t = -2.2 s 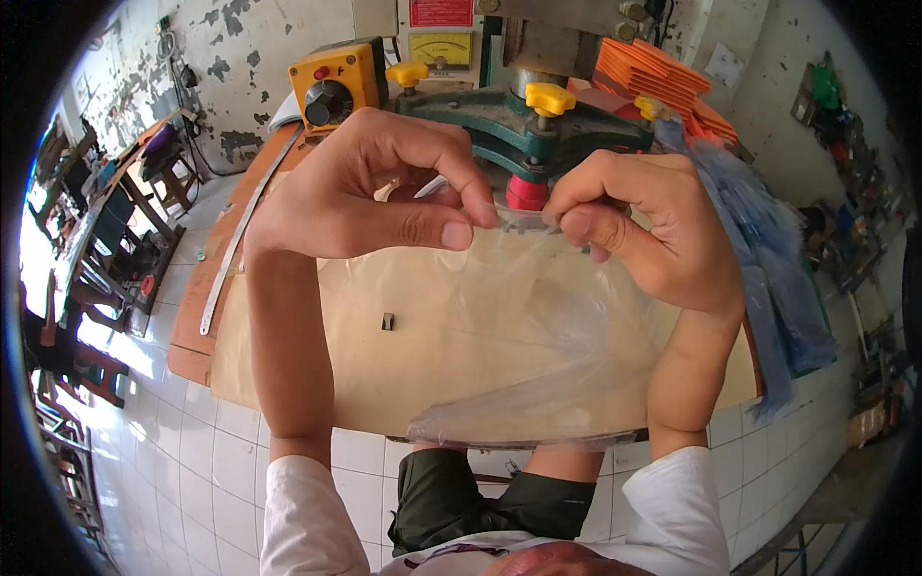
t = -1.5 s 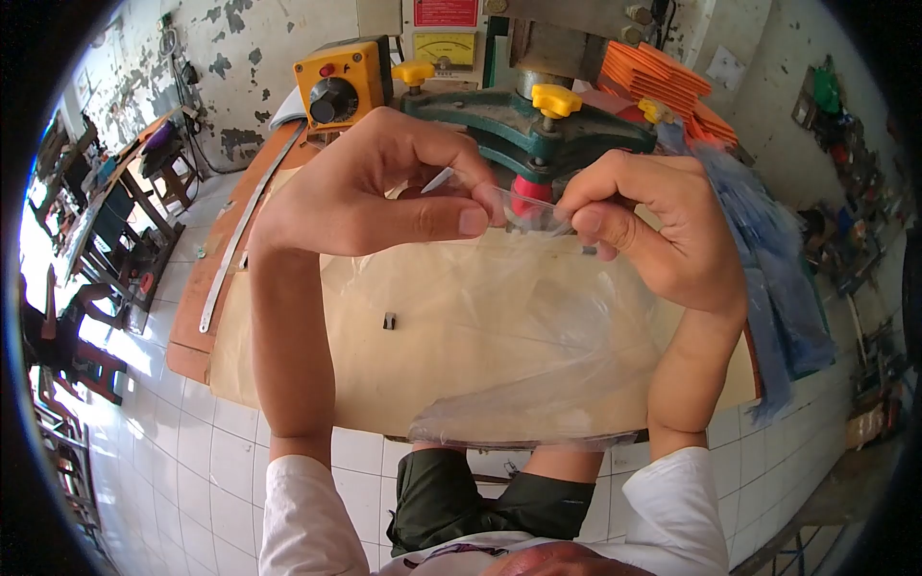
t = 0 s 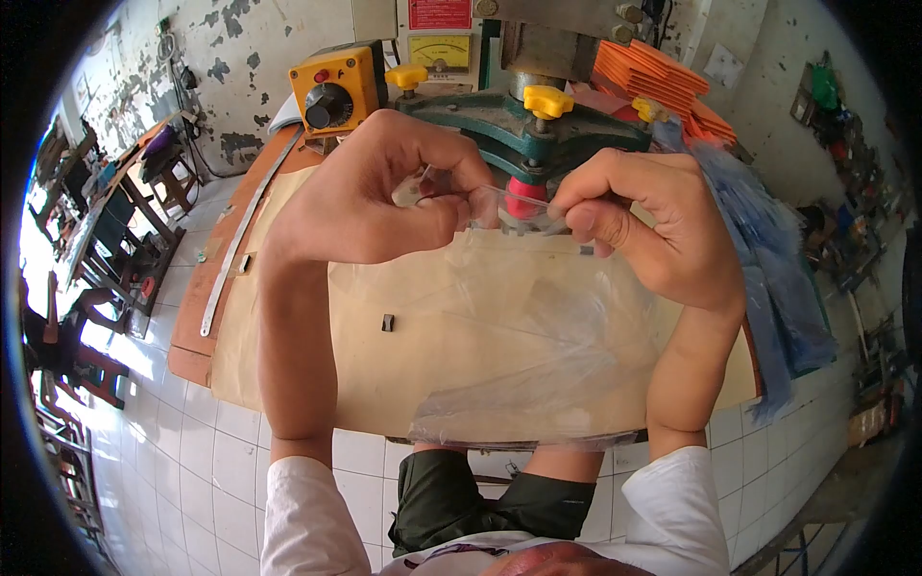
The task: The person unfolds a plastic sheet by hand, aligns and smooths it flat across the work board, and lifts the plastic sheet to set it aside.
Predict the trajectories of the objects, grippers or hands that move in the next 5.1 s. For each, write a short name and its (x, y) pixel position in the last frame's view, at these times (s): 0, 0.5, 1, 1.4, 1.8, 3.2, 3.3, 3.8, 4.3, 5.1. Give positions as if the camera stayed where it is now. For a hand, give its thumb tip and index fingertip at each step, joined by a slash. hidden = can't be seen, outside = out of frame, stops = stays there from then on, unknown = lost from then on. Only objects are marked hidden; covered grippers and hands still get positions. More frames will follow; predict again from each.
left hand: (435, 222)/(463, 216) (463, 248)/(473, 227) (462, 247)/(467, 227) (458, 244)/(458, 231) (453, 229)/(469, 224) (471, 230)/(479, 224) (472, 233)/(480, 224) (464, 241)/(478, 228) (475, 209)/(478, 207) (478, 138)/(485, 156)

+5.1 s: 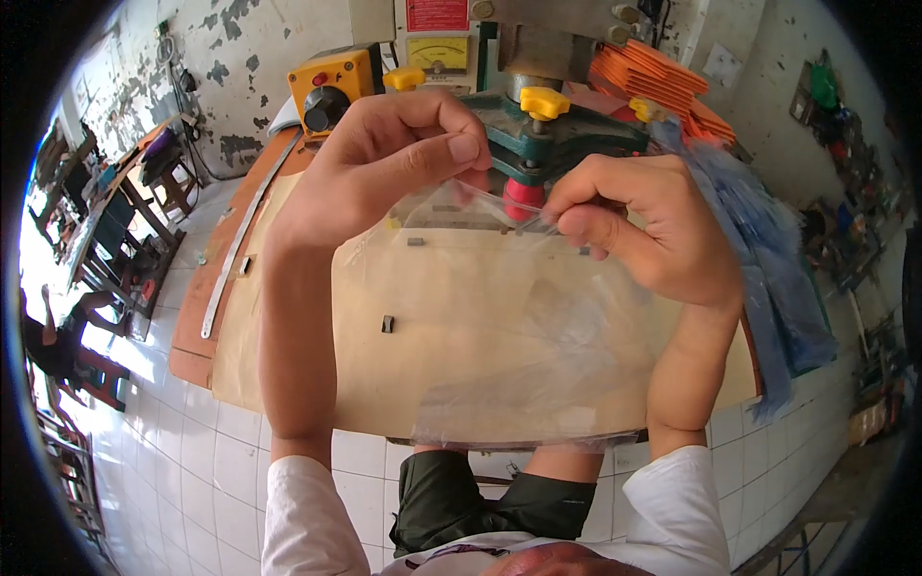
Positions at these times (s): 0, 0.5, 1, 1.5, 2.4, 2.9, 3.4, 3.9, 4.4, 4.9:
clear plastic sheet: (516, 340) (525, 339) (535, 338) (536, 338) (527, 341) (523, 341) (527, 341) (528, 343) (516, 346) (520, 344)
left hand: (473, 142)/(480, 159) (534, 127)/(528, 153) (551, 132)/(553, 159) (549, 128)/(551, 159) (544, 128)/(556, 171) (533, 109)/(530, 165) (538, 115)/(528, 165) (551, 131)/(549, 171) (537, 114)/(533, 173) (534, 116)/(528, 167)
right hand: (567, 223)/(563, 210) (564, 183)/(589, 160) (589, 160)/(628, 149) (566, 154)/(622, 149) (566, 141)/(611, 142) (581, 145)/(614, 142) (564, 145)/(606, 148) (551, 157)/(598, 147) (602, 140)/(602, 116) (601, 157)/(620, 141)

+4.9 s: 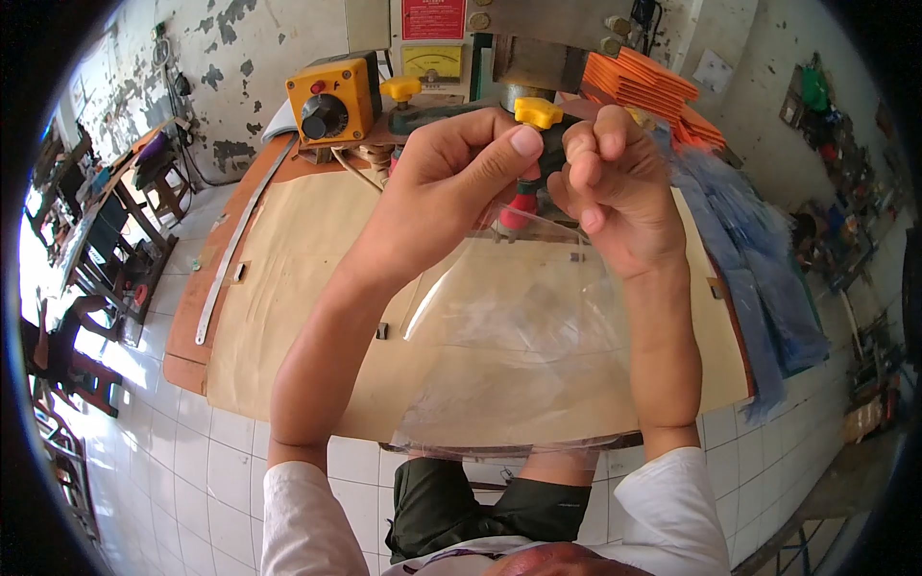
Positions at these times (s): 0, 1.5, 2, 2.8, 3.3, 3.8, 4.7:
clear plastic sheet: (516, 346) (461, 439) (522, 432) (529, 482) (506, 406) (514, 391) (538, 385)
left hand: (529, 125)/(523, 174) (302, 258)/(301, 256) (320, 211)/(323, 204) (362, 304)/(366, 287) (534, 381)/(545, 340) (558, 349)/(556, 309) (560, 327)/(574, 293)
right hand: (593, 165)/(612, 149) (612, 328)/(618, 318) (754, 266)/(740, 261) (784, 319)/(764, 311) (590, 307)/(591, 313) (671, 310)/(666, 295) (708, 369)/(709, 356)

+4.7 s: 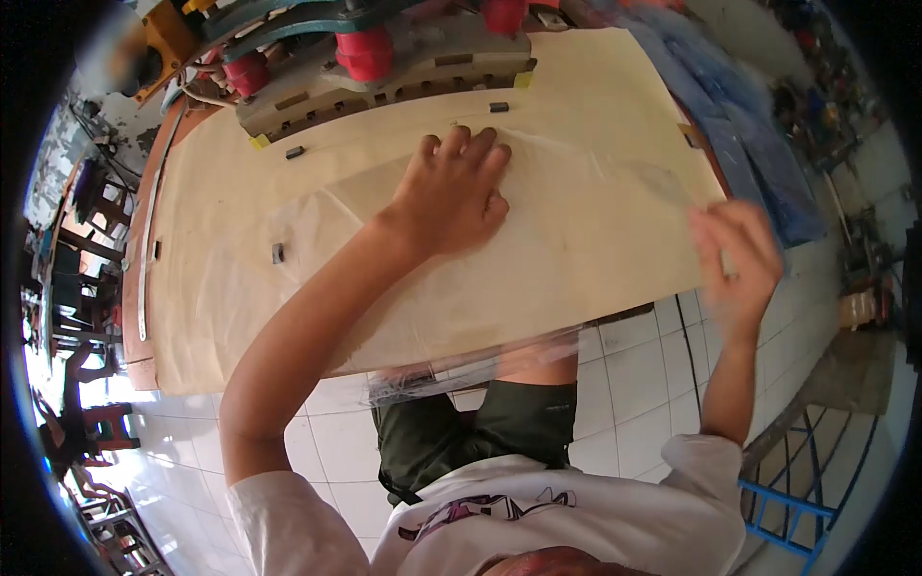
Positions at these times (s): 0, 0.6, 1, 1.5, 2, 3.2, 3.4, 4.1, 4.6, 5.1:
clear plastic sheet: (461, 274) (474, 289) (470, 282) (462, 275) (457, 269) (485, 295) (476, 294) (474, 289) (484, 293) (484, 291)
left hand: (485, 194)/(494, 148) (496, 190)/(532, 151) (495, 189)/(527, 152) (501, 196)/(526, 156) (493, 200)/(521, 156) (500, 192)/(538, 168) (501, 193)/(537, 166) (505, 194)/(533, 165) stops
right hand: (699, 231)/(697, 213) (639, 362)/(666, 329) (611, 337)/(592, 330) (598, 343)/(590, 345) (608, 345)/(590, 348) (602, 330)/(577, 339) (601, 329)/(581, 343) (612, 339)/(590, 353) (614, 336)/(587, 343) (599, 340)/(581, 350)

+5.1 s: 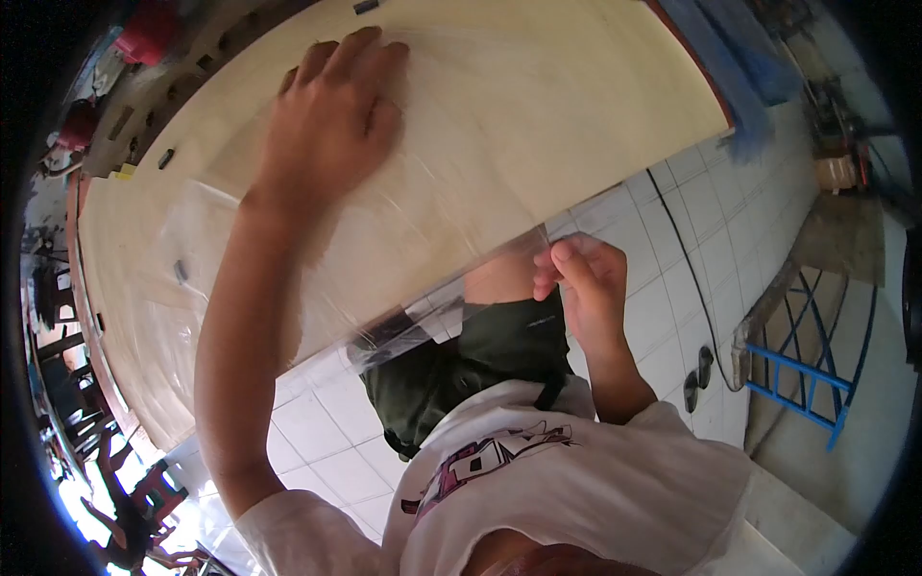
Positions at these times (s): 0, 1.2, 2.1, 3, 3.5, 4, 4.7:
clear plastic sheet: (392, 226) (297, 323) (305, 233) (303, 242) (292, 260) (304, 256) (283, 278)
left hand: (376, 98)/(401, 50) (297, 264)/(249, 205) (91, 327)/(107, 282) (127, 287)/(107, 294) (116, 285)/(111, 298) (85, 281)/(71, 281) (284, 403)/(276, 411)
right hand: (560, 244)/(541, 260) (371, 224)/(351, 177) (211, 182)/(200, 170) (210, 183)/(187, 174) (215, 195)/(196, 174) (217, 189)/(199, 166) (213, 194)/(190, 171)

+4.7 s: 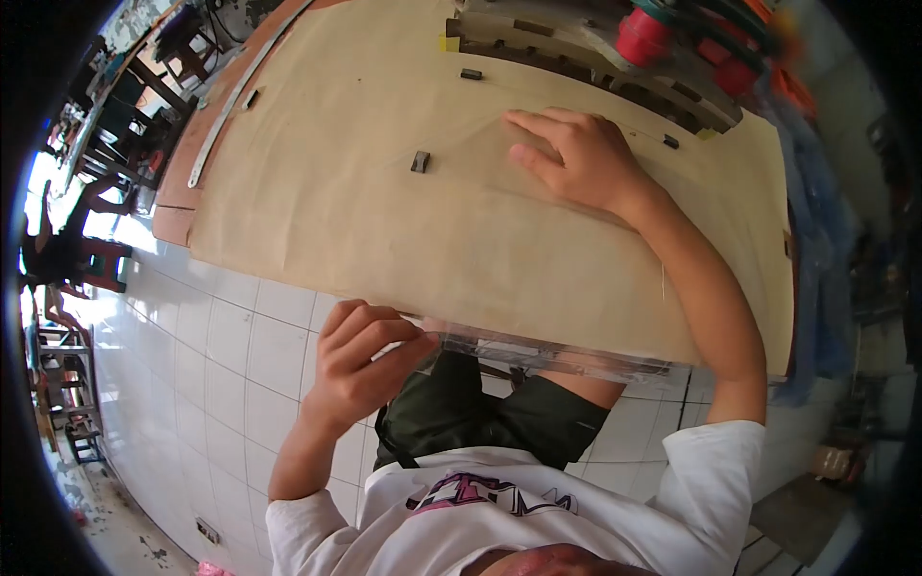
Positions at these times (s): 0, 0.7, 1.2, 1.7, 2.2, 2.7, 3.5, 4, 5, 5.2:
clear plastic sheet: (540, 266) (545, 266) (546, 257) (547, 257) (530, 272) (536, 275) (546, 276) (556, 280) (550, 282) (540, 278)
left hand: (427, 344)/(430, 345) (434, 341)/(430, 343) (429, 335)/(431, 340) (424, 332)/(429, 337) (425, 346)/(427, 342) (440, 328)/(441, 334) (448, 352)/(448, 351) (449, 353)/(449, 352) (441, 354)/(442, 352) (437, 345)/(443, 342)
right hand: (521, 154)/(513, 117) (525, 150)/(509, 109) (548, 153)/(488, 116) (528, 162)/(495, 122) (537, 150)/(491, 124) (534, 147)/(487, 121) (537, 148)/(488, 119) (535, 154)/(497, 123) (542, 149)/(495, 116) (538, 153)/(499, 123)

